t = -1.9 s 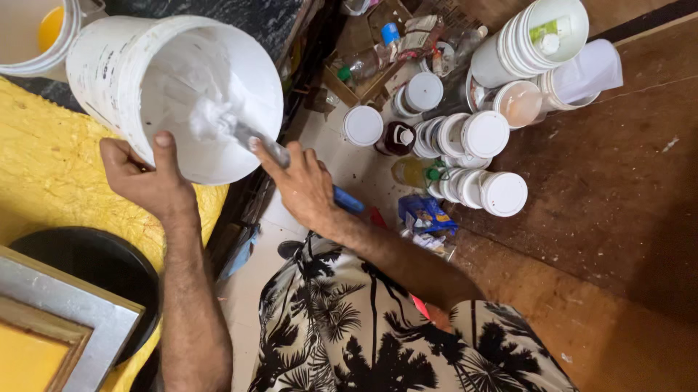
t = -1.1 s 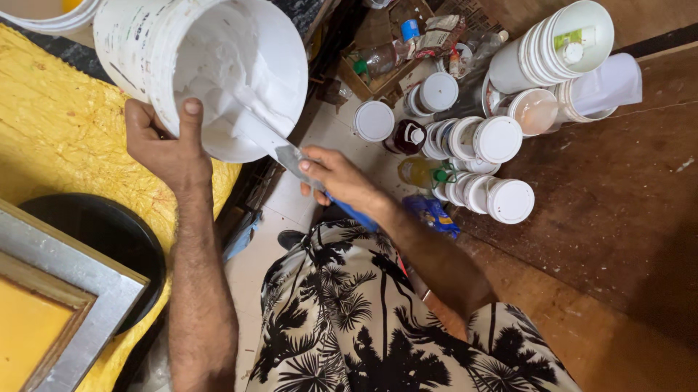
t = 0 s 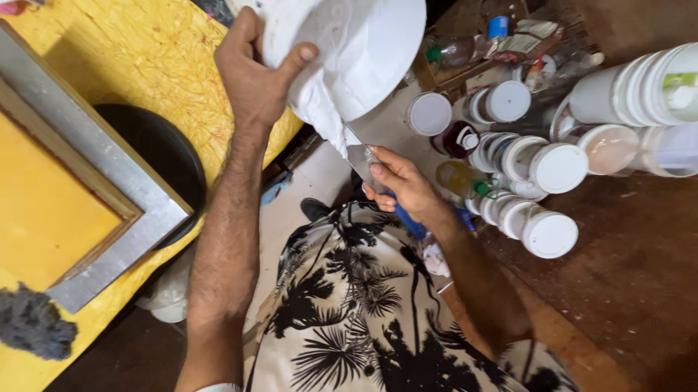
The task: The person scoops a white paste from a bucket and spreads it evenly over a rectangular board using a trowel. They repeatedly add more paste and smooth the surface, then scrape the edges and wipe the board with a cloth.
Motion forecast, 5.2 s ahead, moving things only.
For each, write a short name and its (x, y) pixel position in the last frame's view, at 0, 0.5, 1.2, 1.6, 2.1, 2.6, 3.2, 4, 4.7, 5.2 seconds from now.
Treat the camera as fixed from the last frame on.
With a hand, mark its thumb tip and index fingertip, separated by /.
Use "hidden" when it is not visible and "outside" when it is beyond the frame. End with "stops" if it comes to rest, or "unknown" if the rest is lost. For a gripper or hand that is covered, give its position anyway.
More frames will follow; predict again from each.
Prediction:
large white plastic bucket: (333, 38) (325, 27) (329, 16) (313, 81) stops
long spatula with blue handle: (360, 158) (386, 171) (387, 177) (396, 134) (257, 66) (206, 115) (177, 104) (239, 171) (253, 82) (202, 109)
rectangular metal board with yellow slab: (49, 196) (49, 196) (49, 196) (49, 196) (61, 111) (55, 146) (82, 143) (80, 135) (93, 128) (88, 128)
left hand: (313, 54)/(269, 55) (335, 61)/(280, 63) (268, 24)/(265, 61) (247, 168)/(252, 157) (109, 203)/(136, 164) (70, 225)/(83, 180) (90, 231)/(109, 189) (79, 218)/(102, 169) (99, 265)/(132, 213) (70, 243)/(92, 192)
right hand: (371, 171)/(357, 153) (423, 212)/(408, 190) (408, 193)/(392, 179) (410, 183)/(397, 155) (294, 151)/(283, 68) (269, 143)/(231, 118) (236, 139)/(203, 114) (288, 196)/(269, 171) (309, 132)/(294, 111) (249, 156)/(224, 140)

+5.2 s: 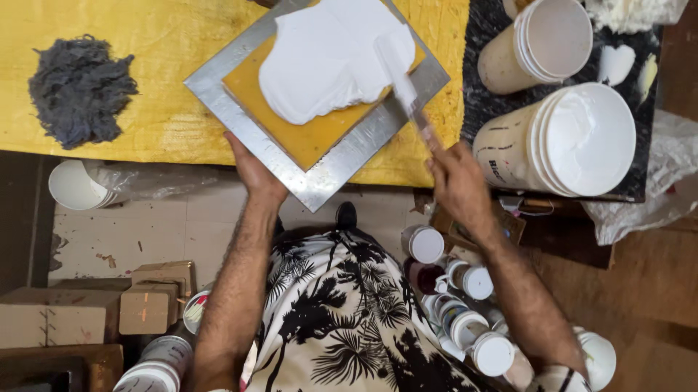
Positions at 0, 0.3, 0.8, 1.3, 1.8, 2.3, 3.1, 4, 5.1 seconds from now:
large white plastic bucket: (557, 142) (557, 142) (557, 142) (557, 142) (557, 142) (621, 148) (611, 152) (587, 144) (587, 144)
long spatula with blue handle: (420, 118) (419, 118) (457, 124) (464, 153) (640, 271) (565, 226) (574, 231) (516, 190) (458, 142)
rectangular metal board with yellow slab: (318, 74) (323, 64) (338, 68) (333, 73) (319, 95) (319, 95) (319, 95) (319, 95) (359, 72)
left hand: (225, 132)/(257, 110) (233, 123)/(265, 100) (279, 160)/(324, 159) (283, 149)/(308, 136) (455, 184)/(450, 201) (556, 185)/(534, 151) (556, 173)/(523, 151) (420, 184)/(412, 195) (297, 129)/(321, 116)
right hand: (419, 164)/(416, 144) (420, 174)/(411, 142) (461, 177)/(461, 155) (472, 204)/(467, 175) (622, 302)/(629, 280) (576, 257)/(573, 234) (595, 274)/(595, 256) (517, 238)/(523, 213) (453, 182)/(453, 157)

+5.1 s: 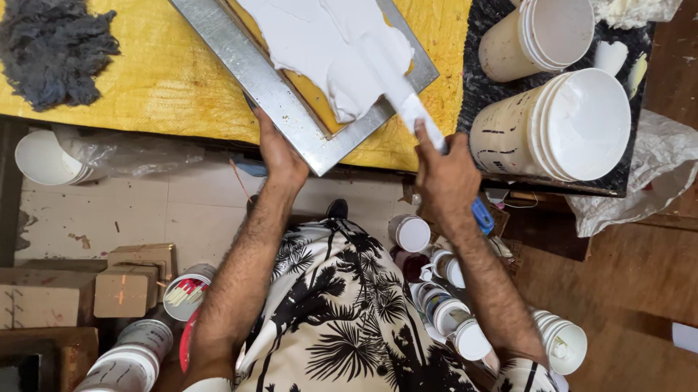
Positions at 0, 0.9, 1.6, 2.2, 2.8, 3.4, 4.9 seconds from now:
long spatula with blue handle: (420, 122) (383, 111) (391, 101) (377, 125) (322, 101) (345, 106) (357, 130)
rectangular metal board with yellow slab: (314, 49) (278, 76) (305, 63) (317, 45) (303, 50) (309, 42) (301, 50)
left hand: (256, 113)/(284, 100) (176, 143)/(215, 122) (222, 116)/(258, 92) (238, 109)/(267, 87) (229, 124)/(255, 100) (236, 114)/(264, 90) (244, 114)/(272, 100)
right hand: (417, 163)/(415, 137) (399, 158)/(398, 138) (396, 144)/(394, 120) (390, 161)/(379, 134) (355, 134)/(345, 112) (374, 144)/(364, 117) (377, 171)/(369, 145)

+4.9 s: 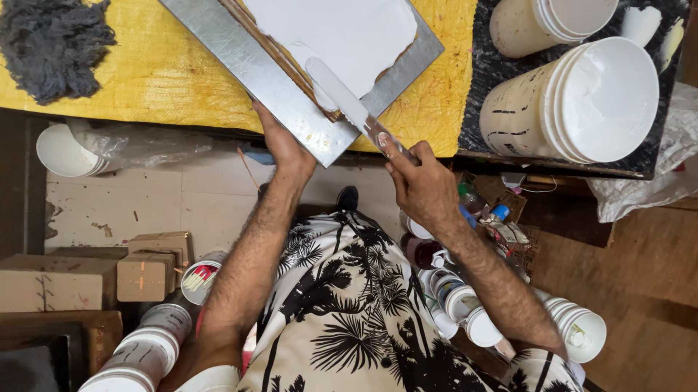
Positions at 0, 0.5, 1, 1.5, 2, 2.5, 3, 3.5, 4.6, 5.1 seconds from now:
long spatula with blue handle: (371, 128) (447, 105) (387, 99) (387, 130) (352, 160) (422, 72) (409, 14) (301, 116) (414, 115) (356, 135)
rectangular metal board with yellow slab: (316, 44) (295, 43) (294, 49) (317, 59) (313, 50) (295, 47) (303, 39) (301, 45) (301, 54) (308, 59)
left hand: (256, 107)/(284, 93) (231, 138)/(259, 123) (205, 110)/(237, 89) (232, 118)/(262, 95) (228, 116)/(258, 90) (213, 126)/(243, 105) (218, 121)/(245, 104) (215, 121)/(244, 100) (217, 119)/(253, 117) (255, 123)/(271, 114)
right hand: (390, 171)/(383, 144) (449, 149)/(454, 126) (404, 139)/(404, 113) (392, 175)/(390, 148) (376, 194)/(361, 168) (423, 116)/(426, 93) (419, 59)/(419, 30) (332, 148)/(318, 121) (423, 159)/(427, 144) (372, 181)/(372, 156)

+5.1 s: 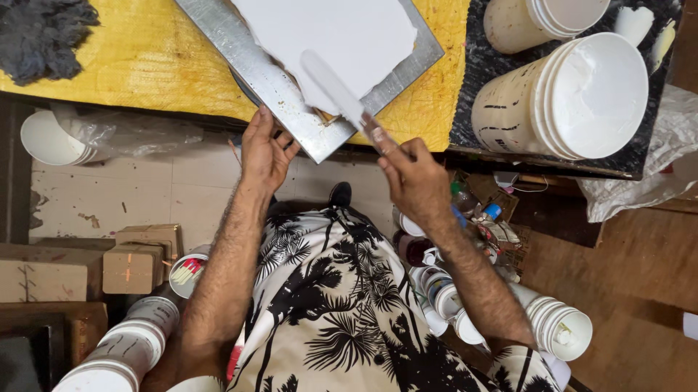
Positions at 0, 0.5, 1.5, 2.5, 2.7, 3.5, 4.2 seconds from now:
large white plastic bucket: (562, 99) (562, 99) (562, 99) (562, 99) (562, 99) (560, 115) (517, 115)
long spatula with blue handle: (365, 120) (460, 79) (366, 139) (380, 181) (519, 144) (542, 173) (478, 211)
rectangular metal board with yellow slab: (316, 44) (297, 33) (300, 61) (343, 66) (314, 69) stops
left hand: (264, 108)/(279, 100) (287, 136)/(308, 134) (294, 171)/(288, 134) (311, 203)/(311, 158) (327, 222)/(336, 193) (533, 136)/(514, 105) (480, 140)/(445, 117)
right hand: (382, 166)/(381, 141) (455, 125)/(465, 102) (384, 167)/(378, 143) (403, 213)/(399, 191) (515, 178)/(516, 157) (534, 183)/(546, 177) (490, 211)/(485, 192)

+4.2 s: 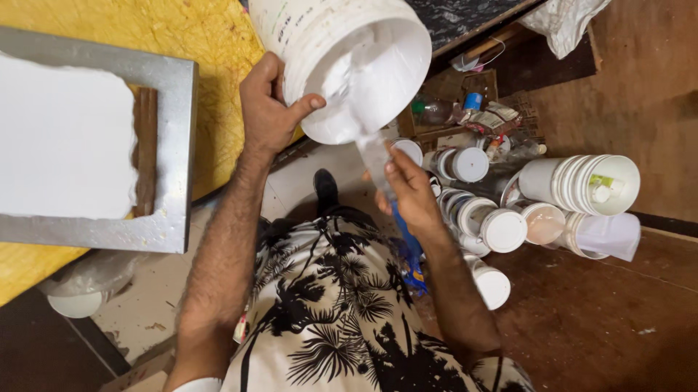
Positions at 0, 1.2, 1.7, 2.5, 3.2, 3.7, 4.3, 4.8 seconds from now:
large white plastic bucket: (344, 54) (324, 47) (349, 63) (265, 30) stops
long spatula with blue handle: (380, 169) (357, 187) (400, 166) (376, 167) outside outside outside outside
rectangular metal board with yellow slab: (71, 139) (71, 139) (71, 139) (71, 139) outside outside outside outside
left hand: (329, 98)/(282, 85) (317, 87)/(268, 86) (353, 118)/(304, 92) (170, 155)/(175, 143) outside/(43, 138) (10, 113)/(54, 129) (9, 108)/(53, 126) (5, 104)/(50, 122)
right hand: (391, 165)/(382, 143) (370, 227)/(366, 200) (413, 183)/(398, 165) (394, 196)/(378, 171) outside outside outside outside

